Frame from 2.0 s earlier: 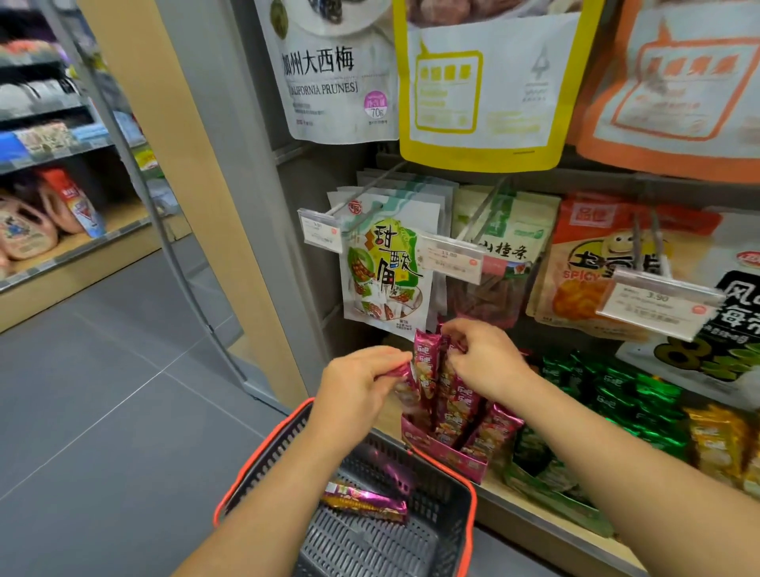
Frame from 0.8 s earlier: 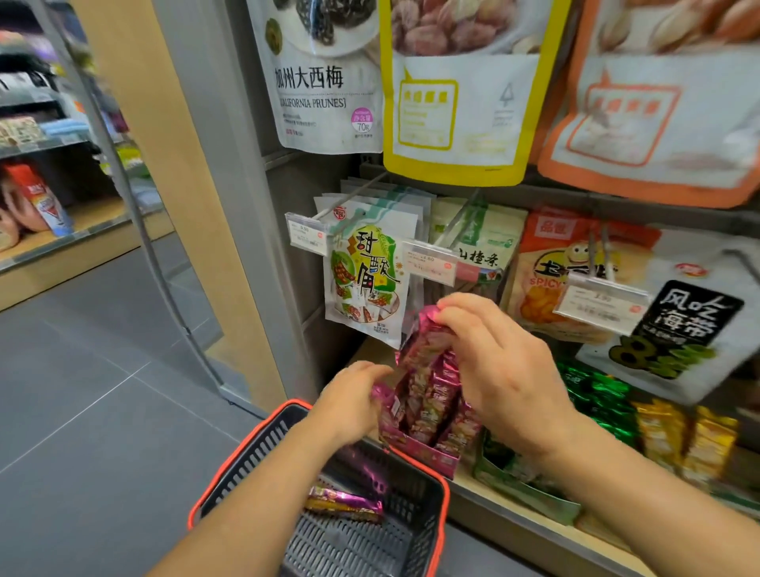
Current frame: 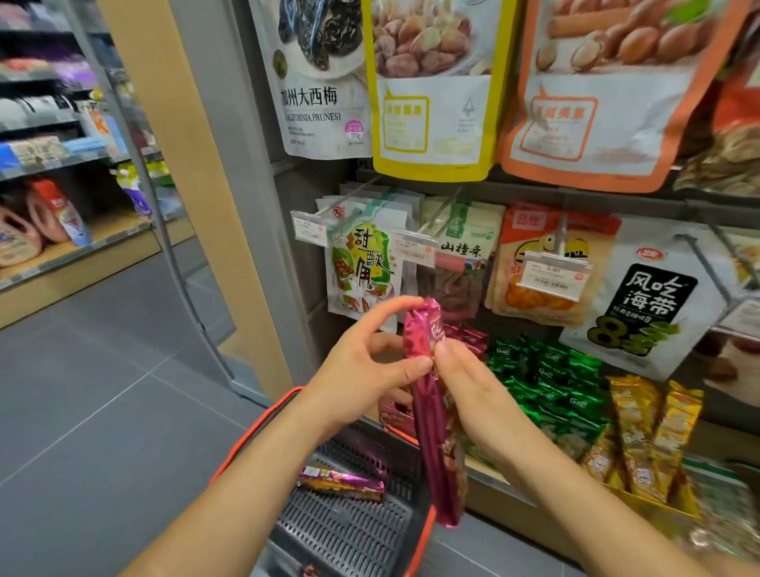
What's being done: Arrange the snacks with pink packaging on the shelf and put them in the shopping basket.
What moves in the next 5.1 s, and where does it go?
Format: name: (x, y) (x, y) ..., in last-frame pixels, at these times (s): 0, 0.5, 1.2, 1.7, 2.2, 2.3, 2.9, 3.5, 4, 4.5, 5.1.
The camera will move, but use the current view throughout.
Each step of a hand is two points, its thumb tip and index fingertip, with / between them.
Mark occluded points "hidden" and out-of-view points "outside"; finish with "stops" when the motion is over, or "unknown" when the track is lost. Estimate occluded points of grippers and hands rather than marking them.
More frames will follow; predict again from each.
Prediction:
long pink snack packet: (435, 410) (449, 443) (393, 365) (385, 364) (386, 348) (394, 338) (443, 385) (476, 359) (433, 349) (414, 336) (427, 337)
left hand: (433, 361)/(432, 303) (391, 336)/(390, 344) (330, 295)/(339, 297) (332, 293)/(354, 305) (379, 309)/(372, 304) (409, 331)/(404, 325) (435, 425)/(443, 393) (364, 360)/(376, 384) (336, 355)/(342, 348) (314, 323)/(325, 326) (353, 347)/(366, 349)
right hand: (433, 343)/(408, 344) (412, 351)/(389, 367) (397, 429)/(394, 370) (408, 379)/(397, 378) (423, 368)/(406, 352) (433, 352)/(423, 326) (452, 344)/(458, 323) (509, 332)/(517, 307) (499, 327)/(475, 331) (496, 315)/(471, 319) (447, 331)/(465, 315)

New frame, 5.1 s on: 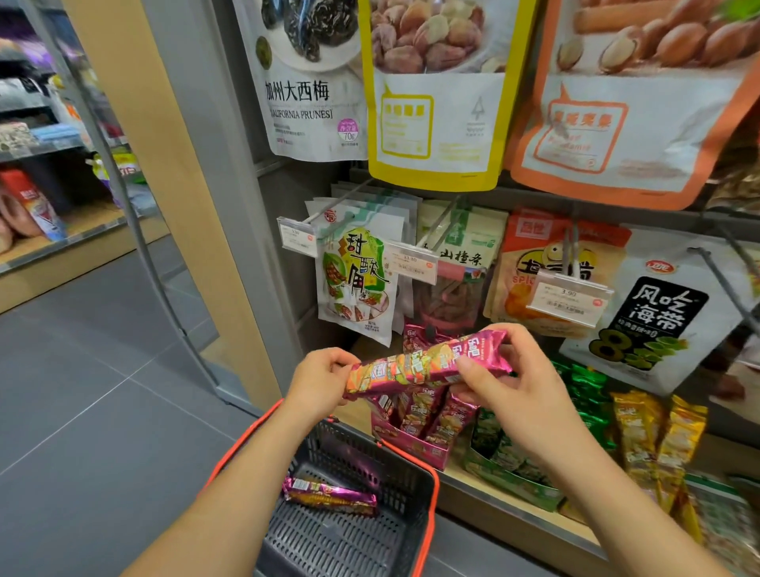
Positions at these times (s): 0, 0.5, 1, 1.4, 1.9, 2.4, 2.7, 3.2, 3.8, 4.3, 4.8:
long pink snack packet: (427, 364) (427, 341) (395, 344) (391, 368) hidden hidden hidden hidden hidden hidden hidden
long pink snack packet: hidden hidden hidden hidden (409, 349) (409, 354) (408, 350) (445, 344) (416, 463) (426, 485) (448, 511)
long pink snack packet: (384, 404) (378, 399) (381, 392) (377, 387) (396, 395) (396, 392) (392, 400) (389, 405) hidden hidden hidden
left hand: (345, 363)/(359, 367) (385, 406)/(391, 379) (399, 399)/(388, 380) (393, 405)/(382, 328) (400, 410)/(397, 363) (397, 406)/(402, 381) (397, 423)/(393, 371) (381, 383)/(394, 358) (440, 455)/(427, 435) (430, 444)/(408, 370) (390, 386)/(398, 383)
right hand: (452, 361)/(471, 341) (434, 348)/(434, 313) (400, 333)/(405, 311) (398, 359)/(389, 345) (418, 340)/(416, 331) (417, 352)/(421, 343) (412, 338)/(416, 325) (493, 325)/(492, 319) (472, 369)/(468, 355) (424, 400)/(413, 345) (414, 409)/(388, 392)

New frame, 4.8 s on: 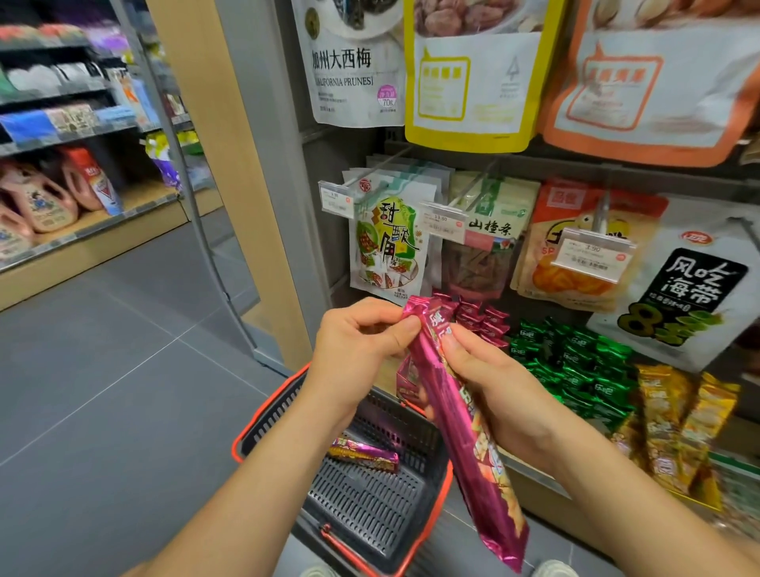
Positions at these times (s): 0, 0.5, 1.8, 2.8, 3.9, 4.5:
long pink snack packet: (465, 428) (464, 420) (458, 412) (487, 440) (408, 342) (429, 367)
left hand: (418, 324)/(425, 320) (414, 331)/(421, 314) (407, 318)/(418, 310) (424, 351)/(430, 333) (343, 298)/(341, 284) (379, 360)/(393, 346)
right hand: (439, 342)/(416, 327) (432, 352)/(418, 325) (423, 329)/(414, 325) (413, 344)/(404, 362) (428, 380)/(421, 348) (438, 385)/(428, 354)

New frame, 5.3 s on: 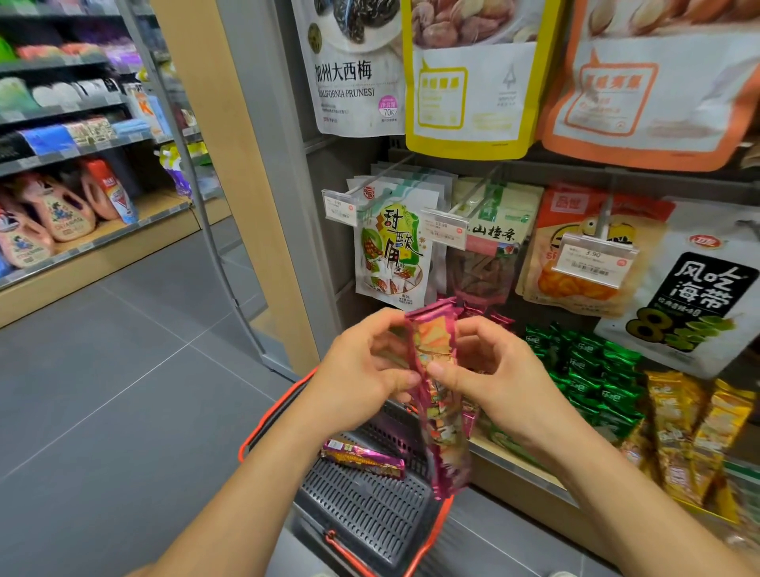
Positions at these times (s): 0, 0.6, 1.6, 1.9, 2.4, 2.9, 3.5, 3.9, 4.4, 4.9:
long pink snack packet: (439, 399) (449, 402) (429, 358) (447, 361) (443, 361) (487, 337) (450, 356) (475, 342) (494, 313) (454, 349)
left hand: (416, 378)/(429, 325) (386, 331)/(399, 320) (363, 322)/(374, 326) (387, 323)/(398, 312) (364, 334)/(371, 333) (392, 365)/(401, 345) (354, 366)/(369, 368) (399, 369)/(413, 366) (444, 368)/(435, 331) (428, 339)/(425, 338)
right hand: (423, 366)/(431, 340) (420, 371)/(415, 344) (449, 396)/(444, 370) (462, 392)/(457, 347) (474, 389)/(457, 344) (556, 295)/(554, 294) (490, 363)/(487, 339) (510, 329)/(501, 304) (527, 328)/(523, 280) (460, 312)/(464, 289)

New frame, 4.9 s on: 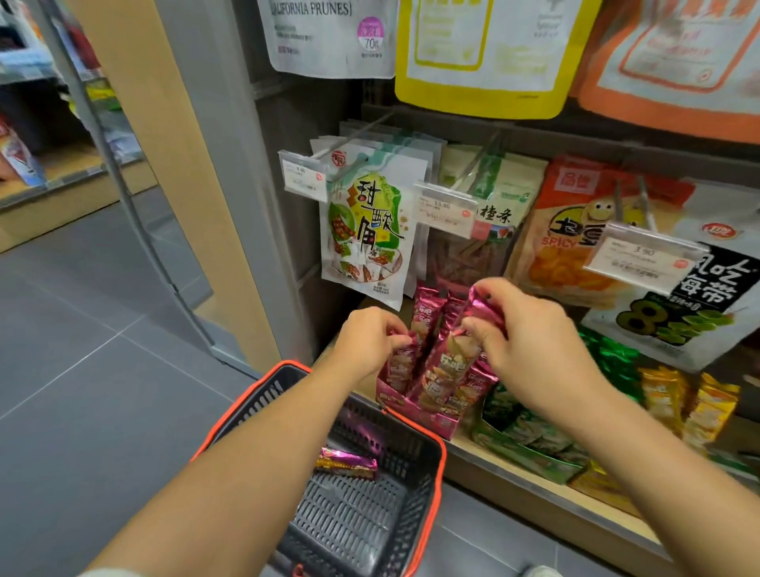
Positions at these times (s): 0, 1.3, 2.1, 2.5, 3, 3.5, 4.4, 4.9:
long pink snack packet: (451, 360) (436, 369) (436, 369) (436, 369) hidden hidden hidden hidden
long pink snack packet: hidden (423, 309) (427, 305) (432, 294) (513, 331) (497, 486) (576, 568) (547, 544)
left hand: (411, 338)/(406, 336) (406, 340)/(413, 321) (434, 337)/(428, 311) (432, 334)/(430, 309) (413, 310)/(428, 307) (499, 336)/(478, 373) (485, 420)/(484, 396) (435, 351)/(457, 376)
right hand: (462, 317)/(465, 288) (425, 297)/(418, 287) (427, 297)/(427, 285) (441, 278)/(437, 268) (573, 302)/(576, 292) (494, 393)/(551, 342) (440, 433)/(455, 449) (423, 462)/(430, 430)

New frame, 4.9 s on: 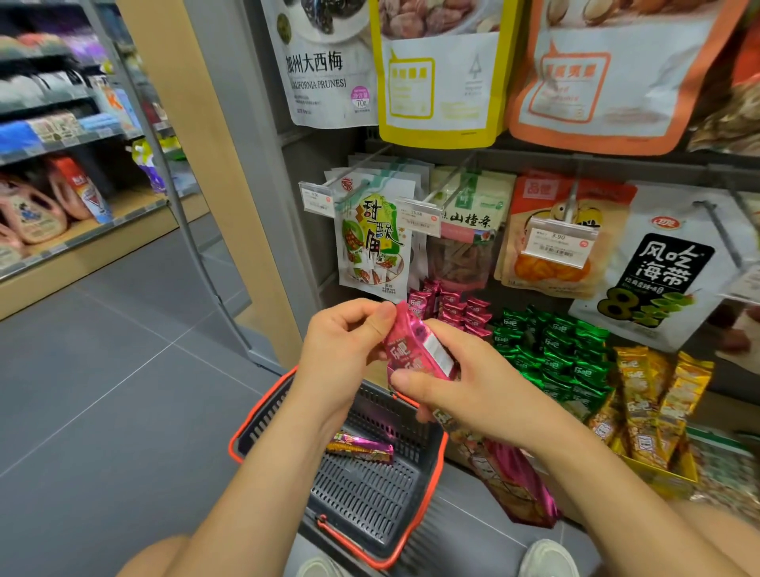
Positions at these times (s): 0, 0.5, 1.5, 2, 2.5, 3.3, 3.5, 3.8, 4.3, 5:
long pink snack packet: (469, 422) (418, 343) (422, 364) (458, 336) (427, 334) (454, 407) (447, 421) (460, 446) (455, 452) (426, 397)
left hand: (397, 304)/(412, 320) (388, 299)/(382, 284) (436, 328)/(436, 315) (442, 392)/(443, 358) (378, 337)/(364, 301) (380, 338)/(381, 337) (390, 330)/(388, 334) (406, 374)/(409, 342) (365, 333)/(377, 335) (385, 351)/(388, 323)
right hand: (389, 374)/(395, 357) (393, 368)/(406, 337) (437, 312)/(410, 313) (487, 291)/(484, 291) (481, 349)/(492, 329) (409, 384)/(402, 360) (405, 385)/(401, 365) (400, 406)/(389, 356) (387, 375)/(378, 352) (372, 397)/(390, 344)

